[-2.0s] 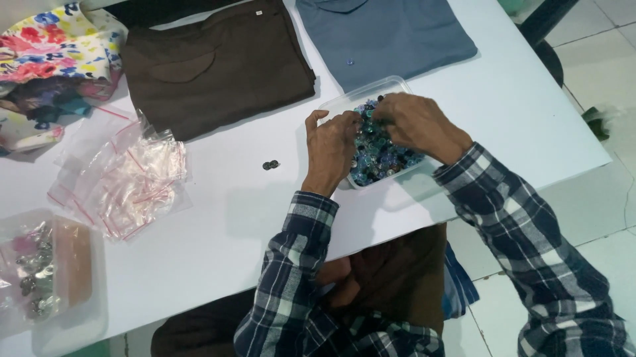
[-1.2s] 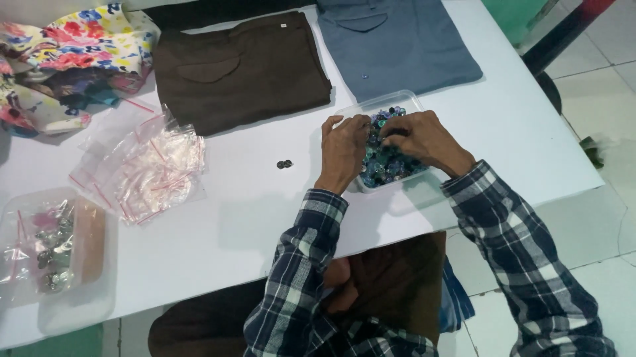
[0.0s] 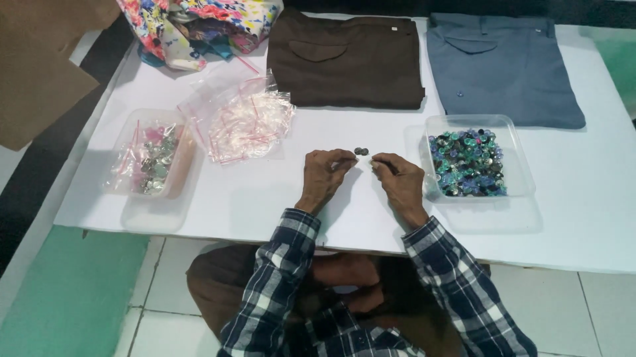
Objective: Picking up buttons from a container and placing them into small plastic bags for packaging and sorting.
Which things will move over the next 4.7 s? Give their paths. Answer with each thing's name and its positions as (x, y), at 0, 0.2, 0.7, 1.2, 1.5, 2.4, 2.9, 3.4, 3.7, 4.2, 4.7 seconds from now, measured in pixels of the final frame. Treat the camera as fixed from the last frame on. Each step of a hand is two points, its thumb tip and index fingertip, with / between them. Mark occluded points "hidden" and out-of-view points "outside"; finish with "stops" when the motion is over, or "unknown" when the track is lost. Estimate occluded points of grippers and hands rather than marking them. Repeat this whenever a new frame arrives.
left hand: (353, 161)/(356, 157) (352, 157)/(357, 154) (350, 155)/(357, 152) (352, 156)/(356, 147) (352, 156)/(356, 146) (352, 156)/(356, 144) (352, 156)/(356, 145) (350, 156)/(354, 146) (350, 157)/(354, 145) (383, 145)/(382, 138) (435, 157)/(452, 145)
right hand: (376, 163)/(373, 157) (373, 158)/(372, 154) (370, 153)/(366, 151) (372, 153)/(368, 147) (373, 154)/(375, 142) (373, 156)/(375, 143) (370, 156)/(375, 142) (366, 156)/(374, 143) (366, 157)/(374, 144) (407, 175)/(411, 166) (462, 178)/(458, 174)

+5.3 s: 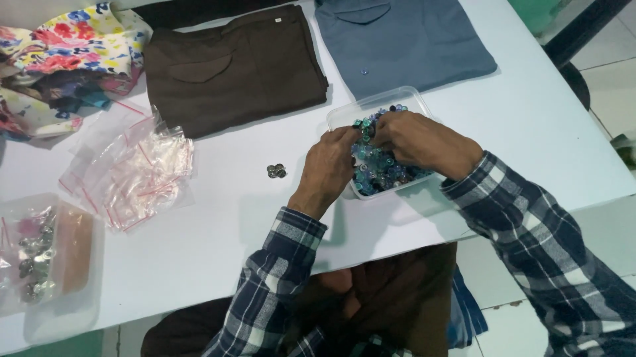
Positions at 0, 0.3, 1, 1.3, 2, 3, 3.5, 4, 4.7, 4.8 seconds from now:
left hand: (349, 158)/(360, 137) (351, 152)/(363, 134) (351, 151)/(362, 124) (348, 152)/(360, 131) (349, 153)/(359, 131) (345, 150)/(357, 133) (347, 148)/(359, 133) (341, 150)/(354, 137) (344, 151)/(345, 118) (342, 149)/(344, 117)
right hand: (384, 142)/(375, 149) (378, 146)/(370, 143) (380, 160)/(372, 155) (381, 161)/(374, 160) (379, 152)/(374, 149) (395, 164)/(386, 159) (391, 135)/(378, 135) (377, 143)/(365, 141) (365, 166)/(361, 152) (368, 166)/(363, 151)

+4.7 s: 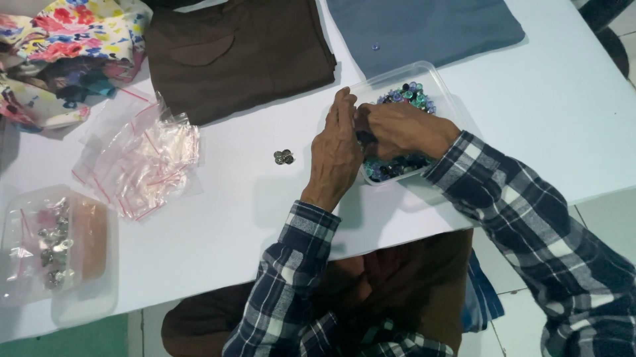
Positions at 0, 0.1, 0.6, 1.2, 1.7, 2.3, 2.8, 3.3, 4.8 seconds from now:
left hand: (355, 134)/(355, 98) (352, 132)/(355, 98) (353, 124)/(359, 105) (359, 137)/(374, 115) (360, 140)/(376, 124) (359, 137)/(375, 124) (357, 134)/(374, 116) (365, 134)/(372, 109) (356, 132)/(369, 112)
right hand: (377, 149)/(373, 135) (380, 150)/(375, 134) (404, 112)/(389, 113) (413, 158)/(398, 165) (431, 150)/(416, 159) (414, 122)/(388, 127) (398, 124)/(394, 126) (392, 120)/(387, 112) (397, 147)/(388, 140)

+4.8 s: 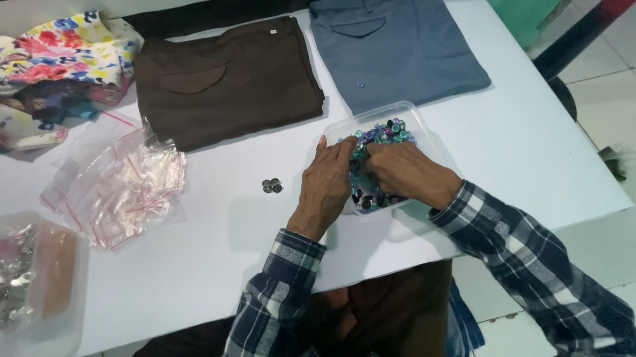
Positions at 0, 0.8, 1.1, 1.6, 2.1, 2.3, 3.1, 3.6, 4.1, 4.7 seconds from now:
dark metallic round button: hidden hidden hidden hidden (379, 143) (337, 163) (263, 200) (270, 191) stops
dark metallic round button: hidden hidden hidden hidden (383, 150) (338, 173) (270, 201) (269, 195) (272, 193) (274, 192)
left hand: (344, 162)/(356, 143) (359, 168)/(366, 164) (369, 157)/(368, 164) (377, 159)/(376, 162) (372, 152)/(376, 144) (327, 171)/(338, 165) (253, 204)/(253, 199) (257, 201)/(260, 192) (259, 200)/(256, 191) (260, 200)/(255, 192)
right hand: (382, 177)/(374, 170) (396, 164)/(388, 158) (403, 165)/(392, 156) (402, 160)/(391, 154) (388, 156)/(376, 145) (342, 175)/(330, 162) (273, 201)/(270, 197) (272, 194)/(271, 191) (279, 195)/(279, 186) (278, 193)/(280, 188)

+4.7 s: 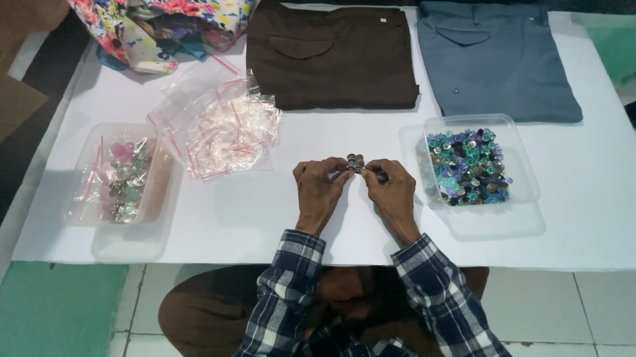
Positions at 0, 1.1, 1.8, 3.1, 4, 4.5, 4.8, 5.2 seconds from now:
left hand: (348, 173)/(346, 165) (353, 175)/(342, 165) (442, 168)/(461, 168) (439, 161)/(455, 152) (447, 170)/(452, 169) (458, 159)/(466, 157) (454, 159)/(476, 144) (459, 160)/(480, 141)
right hand: (365, 171)/(367, 168) (374, 170)/(372, 167) (488, 165)/(476, 153) (481, 178)/(471, 174) (499, 168)/(487, 164) (500, 171)/(490, 169) (472, 185)/(473, 183) (468, 193)/(470, 190)

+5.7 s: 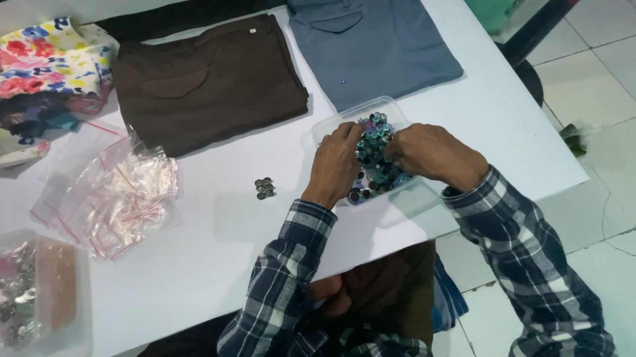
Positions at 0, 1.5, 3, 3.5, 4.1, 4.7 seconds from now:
left hand: (346, 153)/(366, 128) (343, 152)/(360, 123) (345, 150)/(358, 123) (343, 150)/(357, 122) (345, 152)/(359, 123) (358, 144)/(365, 126)
right hand: (400, 160)/(390, 160) (380, 165)/(382, 168) (362, 164)/(372, 169) (377, 163)/(374, 162) (370, 156)/(375, 157) (374, 139)/(362, 129)

